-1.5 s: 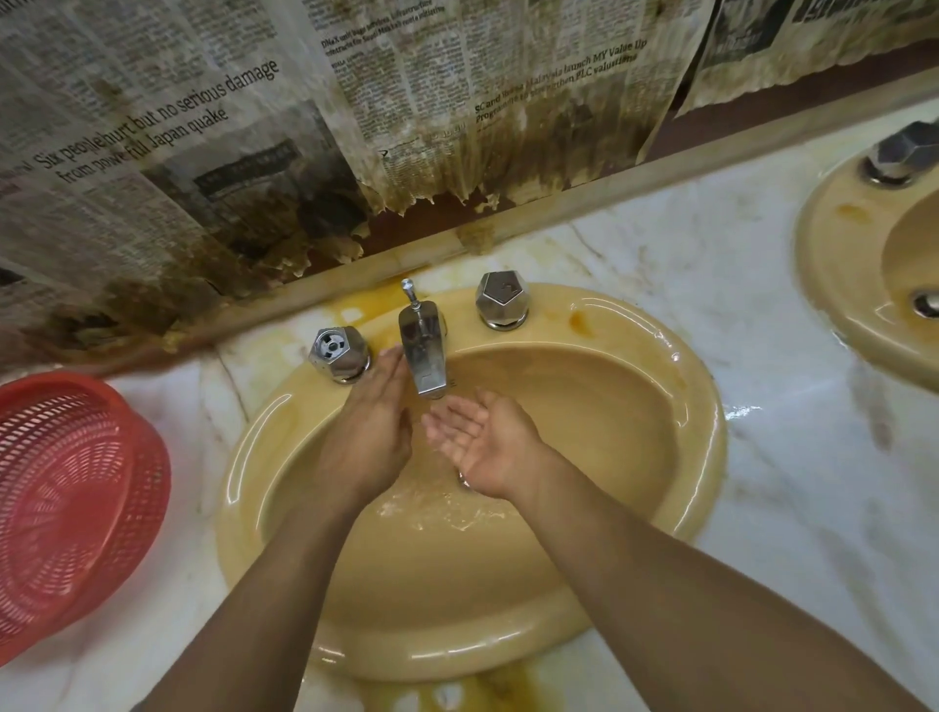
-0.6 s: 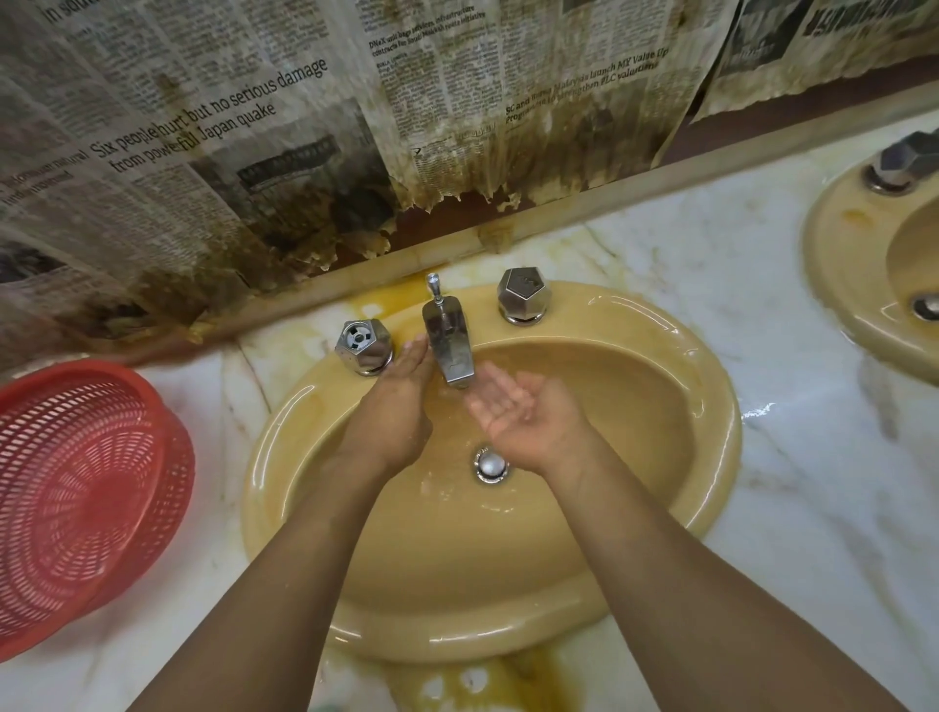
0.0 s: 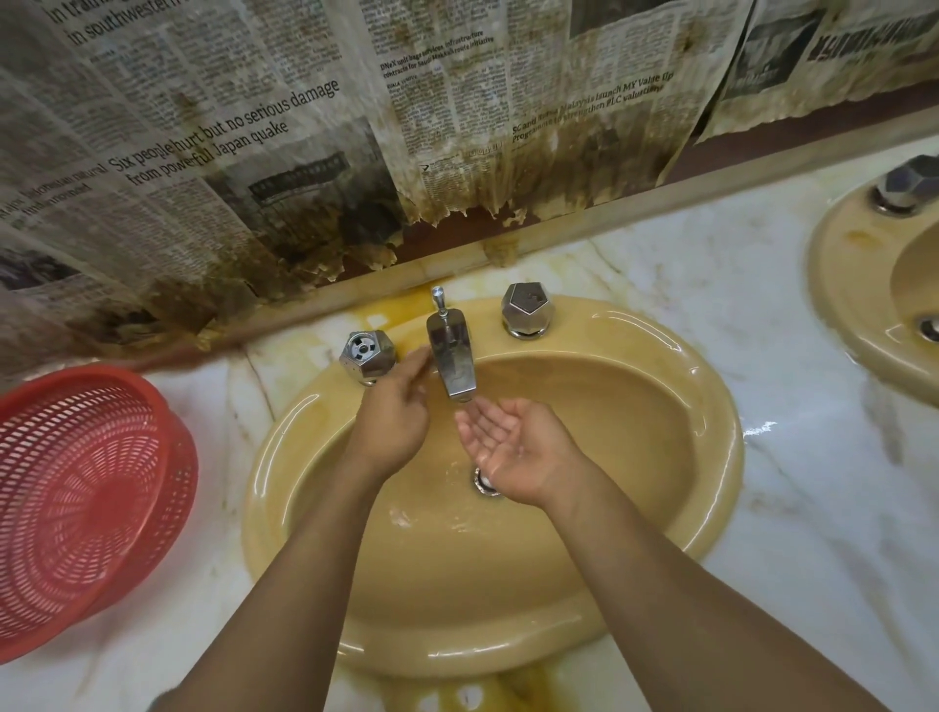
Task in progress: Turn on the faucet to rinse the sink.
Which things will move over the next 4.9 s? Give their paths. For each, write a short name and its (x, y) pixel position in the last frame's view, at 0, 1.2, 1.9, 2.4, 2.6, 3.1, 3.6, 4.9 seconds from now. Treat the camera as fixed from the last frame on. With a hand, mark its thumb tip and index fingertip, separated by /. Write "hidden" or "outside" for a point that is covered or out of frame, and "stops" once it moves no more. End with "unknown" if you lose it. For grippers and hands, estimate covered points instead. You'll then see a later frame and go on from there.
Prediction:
left hand: (416, 390)/(425, 344) (440, 323)/(465, 319) (475, 346)/(455, 312) (429, 307)/(451, 316) (417, 284)/(467, 303) (415, 308)/(439, 302) (408, 316)/(440, 307) (391, 347)/(412, 341)
right hand: (495, 409)/(469, 408) (491, 333)/(466, 339) (514, 402)/(485, 414) (518, 349)/(483, 355) (503, 327)/(483, 332) (514, 397)/(480, 400) (524, 319)/(496, 331) (463, 247)/(433, 268)

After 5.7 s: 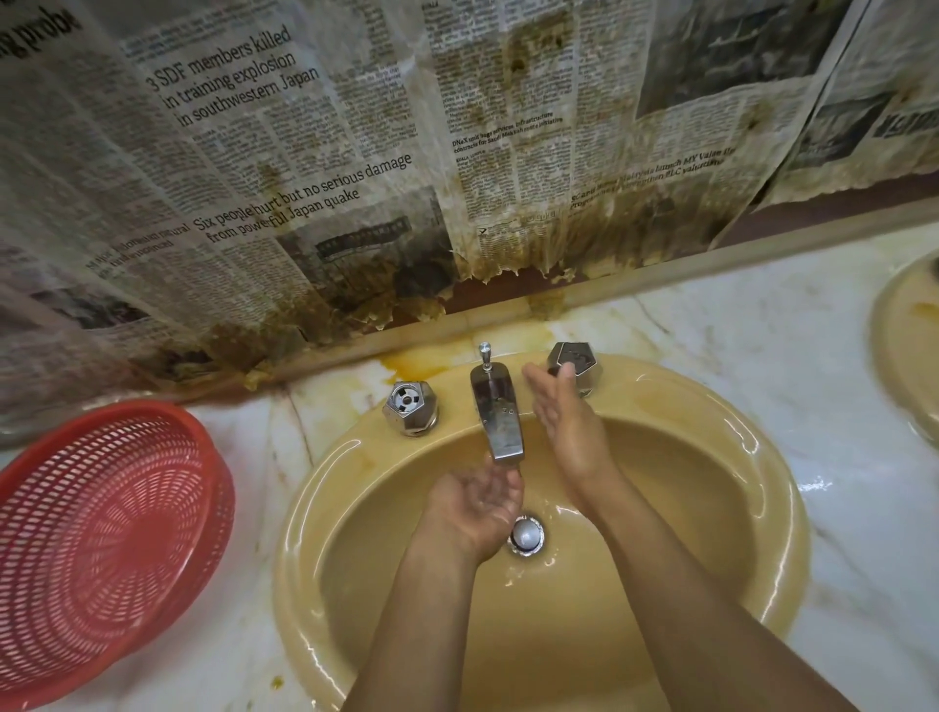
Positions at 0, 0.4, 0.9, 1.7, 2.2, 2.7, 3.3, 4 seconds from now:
left hand: (488, 475)/(499, 462) (455, 391)/(488, 385) (480, 468)/(514, 472) (458, 445)/(487, 436) (389, 418)/(390, 398) (396, 378)/(420, 380) (413, 392)/(422, 382) (447, 412)/(399, 365)
right hand: (562, 364)/(524, 368) (563, 385)/(532, 377) (531, 342)/(500, 364) (549, 360)/(506, 366) (546, 462)/(517, 471) (436, 330)/(428, 348) (530, 464)/(509, 456) (566, 430)/(542, 419)

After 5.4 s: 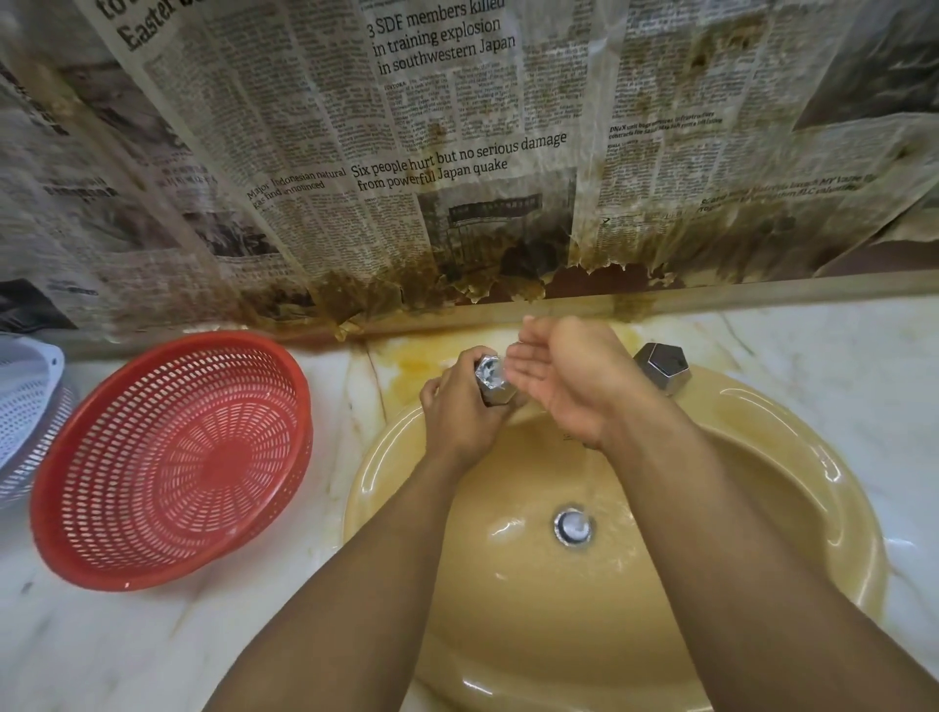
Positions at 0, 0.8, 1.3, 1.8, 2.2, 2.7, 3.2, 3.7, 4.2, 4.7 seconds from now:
left hand: (525, 394)/(490, 354) (447, 455)/(437, 402) (396, 509)/(389, 460) (397, 508)/(390, 465) (395, 512)/(389, 471) (392, 517)/(388, 479) (391, 514)/(349, 479) (380, 582)/(362, 513) (405, 510)/(407, 432) (400, 574)/(381, 489)
right hand: (524, 327)/(513, 334) (506, 414)/(481, 409) (616, 470)/(580, 452) (582, 458)/(551, 448) (508, 429)/(484, 429) (609, 471)/(578, 454) (555, 480)/(526, 471) (545, 476)/(514, 484) (519, 446)/(483, 452) (629, 467)/(591, 457)

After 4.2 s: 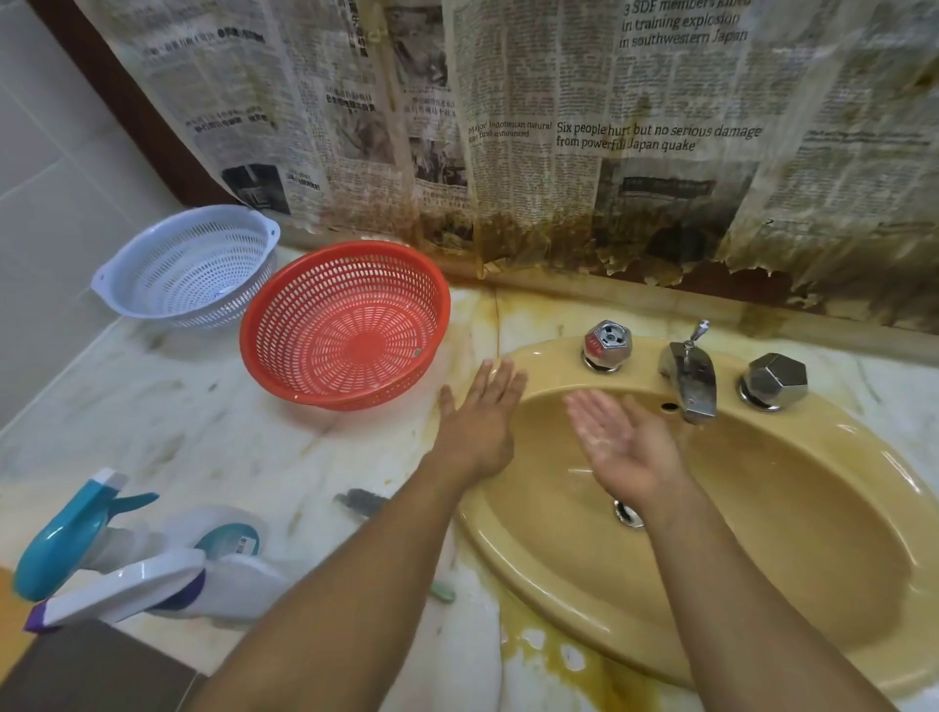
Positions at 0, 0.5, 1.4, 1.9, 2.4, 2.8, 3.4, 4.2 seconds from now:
left hand: (498, 428)/(519, 365) (482, 473)/(488, 400) (487, 485)/(436, 417) (481, 481)/(440, 415) (528, 540)/(461, 500) (503, 517)/(443, 461) (489, 498)/(446, 431) (500, 525)/(479, 459)
right hand: (618, 401)/(584, 397) (715, 457)/(679, 438) (612, 435)/(574, 451) (668, 432)/(650, 427) (578, 500)/(556, 511) (712, 468)/(666, 473) (686, 421)/(688, 428) (657, 531)/(627, 522)

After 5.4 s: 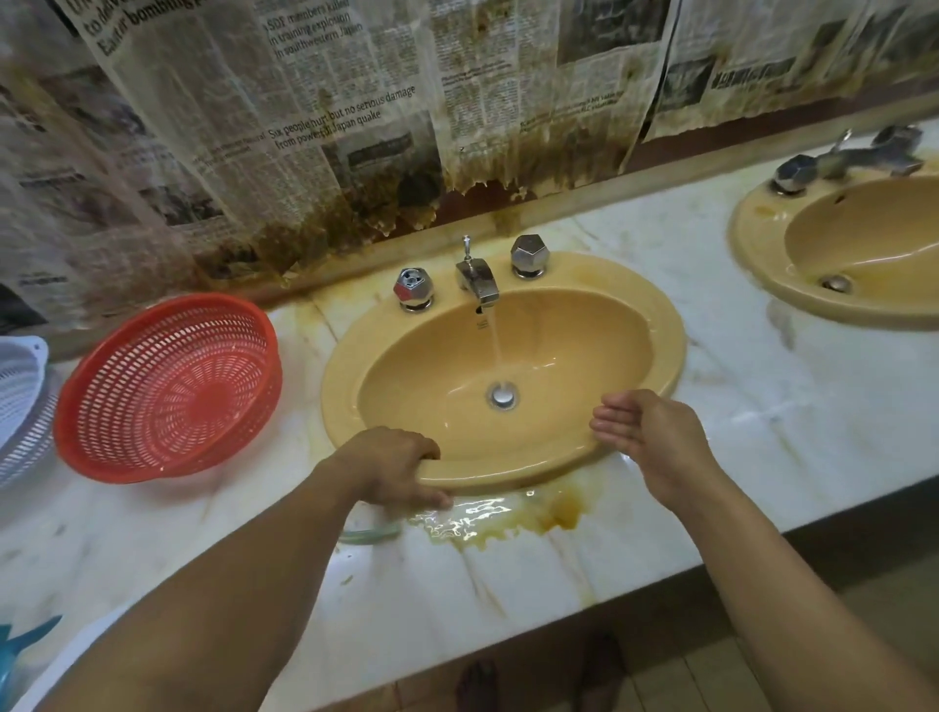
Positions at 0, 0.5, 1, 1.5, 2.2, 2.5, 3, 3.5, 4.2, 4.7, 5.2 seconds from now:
left hand: (453, 501)/(437, 451) (451, 496)/(435, 457) (448, 496)/(429, 458) (449, 495)/(434, 453) (537, 482)/(497, 459) (588, 463)/(547, 441) (453, 495)/(439, 448) (451, 495)/(424, 461) (450, 493)/(421, 461) (485, 493)/(438, 468) (597, 461)/(536, 454)
right hand: (624, 397)/(603, 407) (547, 339)/(520, 345) (499, 321)/(490, 322) (506, 340)/(488, 343) (553, 418)/(538, 444) (621, 391)/(601, 412) (623, 364)/(597, 385) (540, 321)/(513, 331) (496, 317)/(480, 323) (507, 395)/(497, 412) (595, 396)/(584, 415)

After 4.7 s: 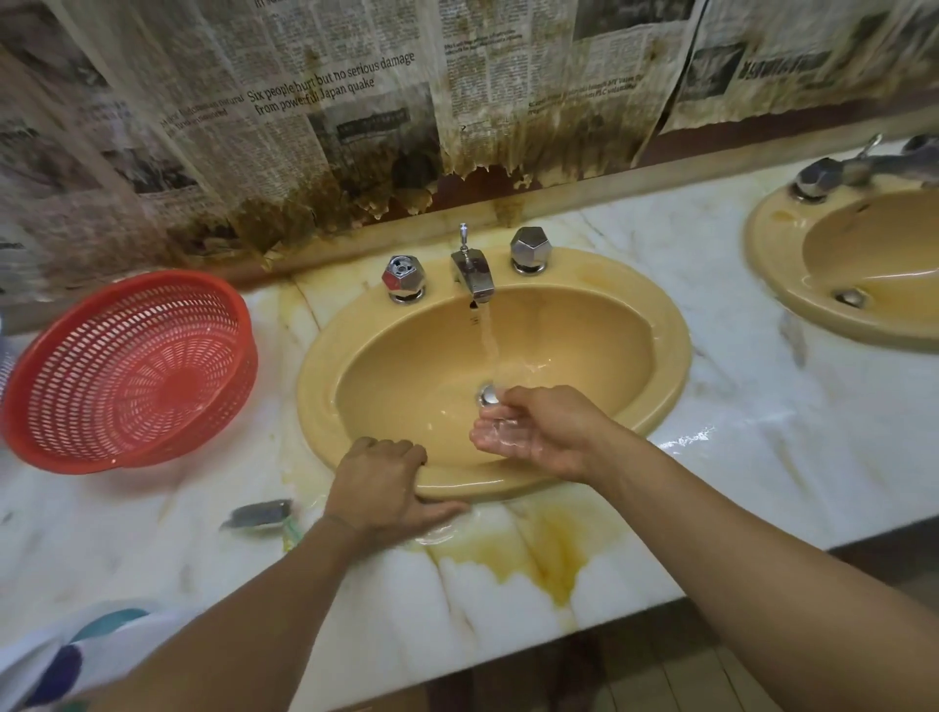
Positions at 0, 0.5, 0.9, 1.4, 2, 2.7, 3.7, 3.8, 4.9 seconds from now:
left hand: (466, 505)/(418, 472) (588, 478)/(524, 464) (473, 505)/(446, 458) (460, 369)/(479, 373) (489, 322)/(504, 310) (478, 323)/(508, 342) (478, 325)/(501, 320) (490, 324)/(509, 315) (486, 308)/(492, 306)
right hand: (495, 401)/(483, 419) (591, 409)/(577, 429) (667, 403)/(646, 412) (698, 423)/(669, 423) (723, 438)/(683, 429) (634, 405)/(693, 373) (627, 391)/(694, 357) (641, 380)/(698, 340) (647, 379)/(711, 342)

